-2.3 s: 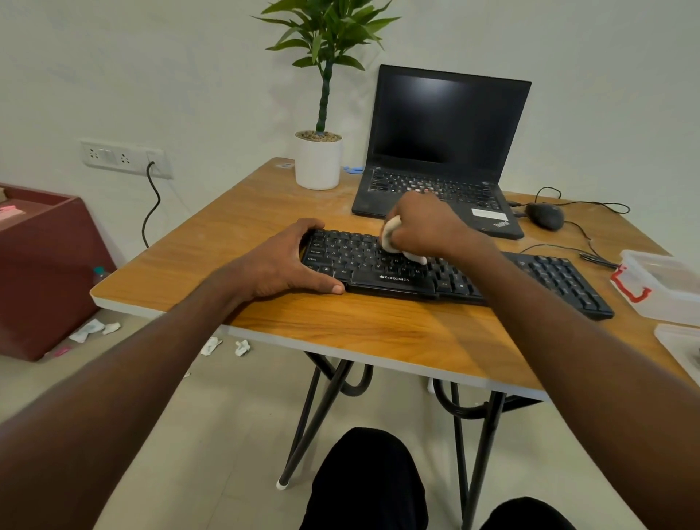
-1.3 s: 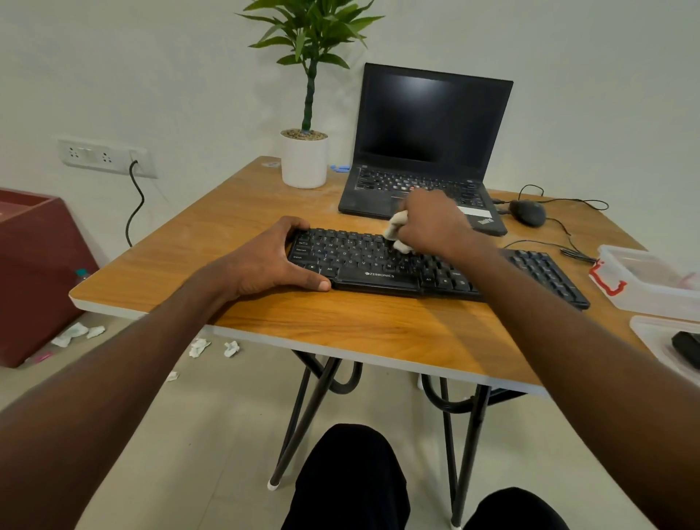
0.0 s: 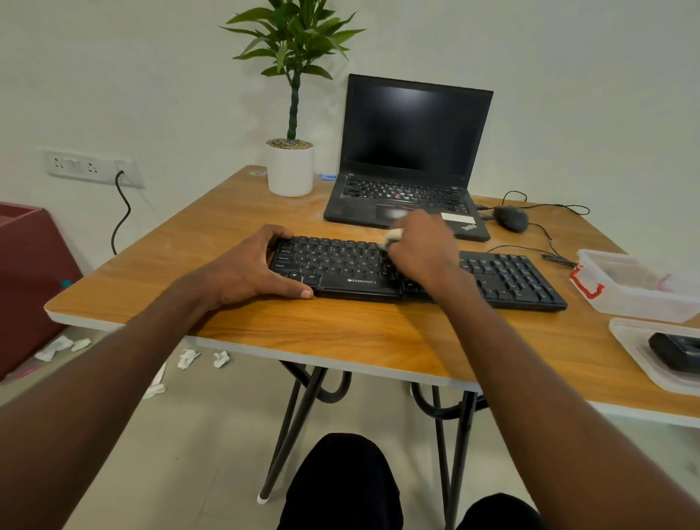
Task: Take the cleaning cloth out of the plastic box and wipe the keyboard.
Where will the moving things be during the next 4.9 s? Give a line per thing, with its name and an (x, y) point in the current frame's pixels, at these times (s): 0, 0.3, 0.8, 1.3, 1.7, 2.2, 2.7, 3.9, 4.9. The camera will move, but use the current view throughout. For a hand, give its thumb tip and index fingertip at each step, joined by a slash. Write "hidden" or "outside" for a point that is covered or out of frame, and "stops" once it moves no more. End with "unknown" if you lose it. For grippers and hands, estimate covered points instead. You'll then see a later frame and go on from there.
small off-white cleaning cloth: (393, 237) (419, 240) (430, 244) (445, 245) (427, 245) (433, 246) (451, 248) (505, 253) (461, 247)
left hand: (308, 294)/(296, 235) (308, 292)/(296, 234) (309, 293)/(294, 235) (309, 294)/(294, 233) (309, 295)/(295, 234) (311, 293)/(299, 232) (315, 295)/(301, 228) (451, 270)/(407, 249) (446, 267)/(409, 251)
right hand: (388, 246)/(387, 239) (422, 241)/(425, 235) (431, 250)/(427, 239) (441, 249)/(444, 239) (431, 247)/(423, 238) (433, 248)/(428, 238) (453, 252)/(443, 239) (500, 260)/(507, 233) (473, 256)/(457, 246)

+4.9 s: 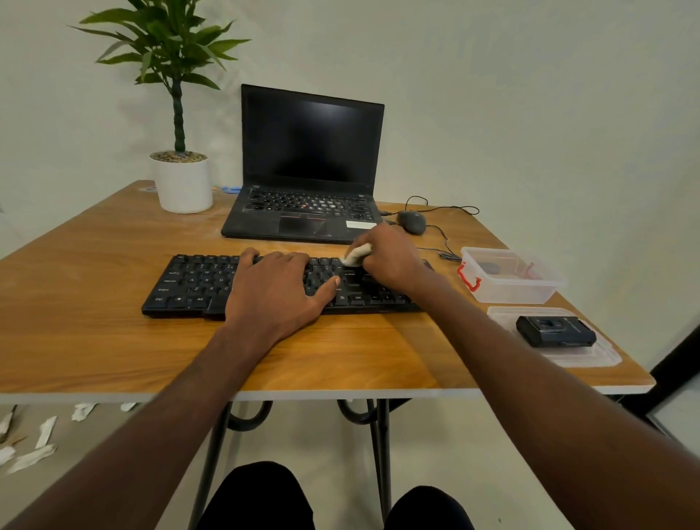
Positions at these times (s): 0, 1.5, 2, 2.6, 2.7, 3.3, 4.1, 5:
small off-white cleaning cloth: (358, 255) (414, 255) (410, 247) (422, 252) (417, 255) (401, 261) (415, 264) (393, 269)
right hand: (369, 262)/(354, 254) (419, 261)/(407, 252) (402, 257)/(409, 246) (421, 248)/(424, 233) (415, 254)/(417, 238) (404, 272)/(395, 251) (418, 274)/(414, 250) (398, 278)/(392, 260)

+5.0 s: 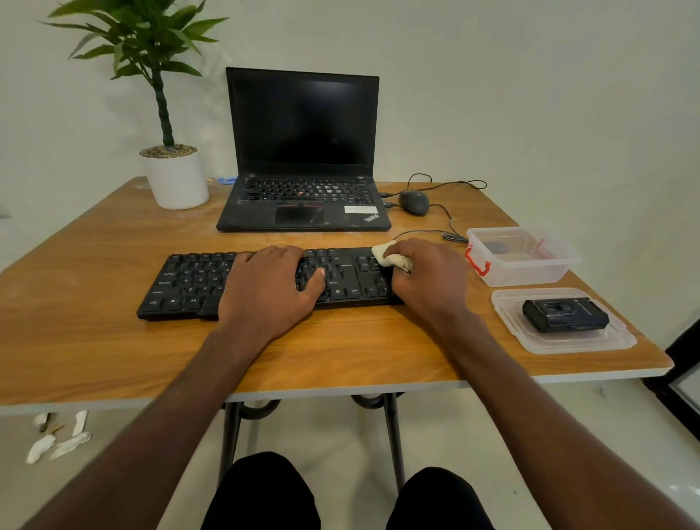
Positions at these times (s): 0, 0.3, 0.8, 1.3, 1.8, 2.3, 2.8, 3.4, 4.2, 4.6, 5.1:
small off-white cleaning cloth: (390, 257) (390, 256) (388, 259) (384, 261) (412, 247) (400, 251) (373, 263) (419, 260) (400, 273) (412, 281) (425, 288)
right hand: (397, 266)/(389, 247) (397, 269)/(389, 251) (387, 271)/(384, 255) (393, 281)/(380, 257) (420, 267)/(420, 241) (406, 263)/(393, 238) (386, 271)/(377, 244) (431, 270)/(424, 252) (415, 282)/(406, 254) (421, 296)/(409, 262) (437, 302)/(421, 269)

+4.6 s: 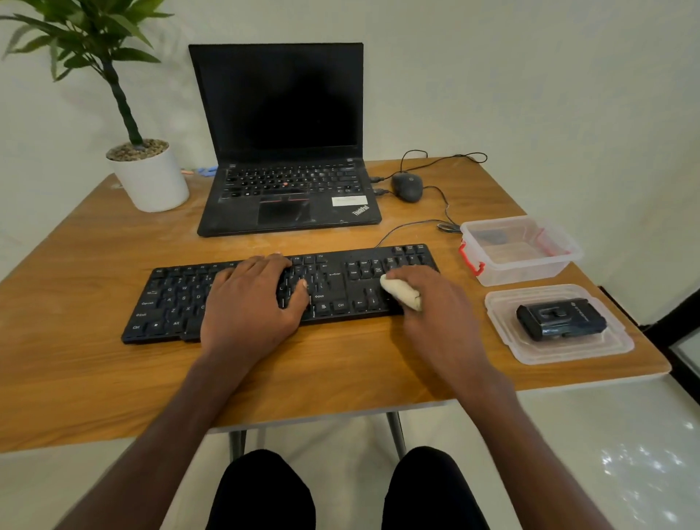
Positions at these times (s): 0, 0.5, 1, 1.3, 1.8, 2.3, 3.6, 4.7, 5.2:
small off-white cleaning cloth: (400, 291) (414, 297) (415, 303) (387, 254) (356, 295) (364, 313) (372, 287) (343, 303) (396, 301)
right hand: (411, 306)/(397, 270) (427, 312)/(409, 278) (419, 317)/(404, 286) (392, 264)/(386, 246) (359, 305)/(349, 280) (373, 327)/(351, 291) (369, 290)/(357, 275) (340, 288)/(348, 273) (402, 313)/(389, 284)

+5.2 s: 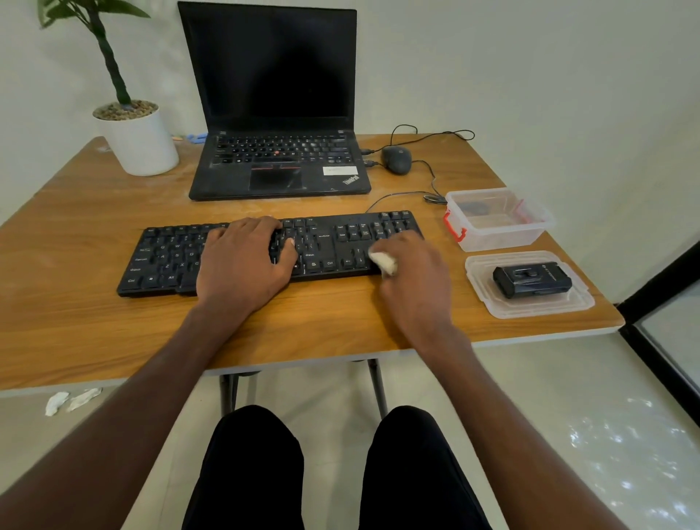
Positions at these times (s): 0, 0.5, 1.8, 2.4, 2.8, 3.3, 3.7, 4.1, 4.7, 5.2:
small off-white cleaning cloth: (383, 261) (405, 231) (354, 258) (188, 231) (151, 242) (137, 246) (178, 239) (187, 237) (175, 235) (194, 236)
left hand: (289, 240)/(275, 227) (289, 240)/(274, 227) (249, 232)/(239, 219) (158, 295)/(122, 216) (162, 290)/(141, 210) (165, 293)/(140, 213) stops
right hand: (389, 273)/(377, 245) (414, 240)/(411, 217) (350, 266)/(351, 234) (192, 237)/(168, 214) (163, 251)/(136, 242) (150, 252)/(124, 241) (185, 244)/(168, 231) (192, 233)/(187, 229) (165, 248)/(164, 239) (194, 243)/(189, 234)

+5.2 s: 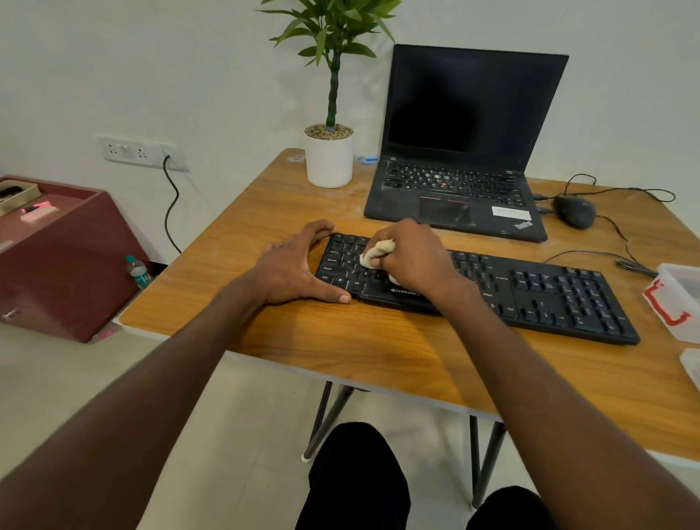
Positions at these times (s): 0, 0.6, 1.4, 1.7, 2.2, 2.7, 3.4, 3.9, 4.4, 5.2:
small off-white cleaning cloth: (377, 254) (395, 249) (460, 263) (492, 265) (474, 264) (473, 266) (328, 247) (348, 249) (373, 245) (377, 248)
right hand: (377, 260)/(373, 251) (397, 255)/(392, 246) (471, 265)/(460, 253) (501, 271)/(498, 253) (485, 270)/(476, 258) (477, 274)/(481, 261) (329, 258)/(317, 246) (343, 256)/(338, 250) (368, 248)/(371, 231) (381, 255)/(366, 244)

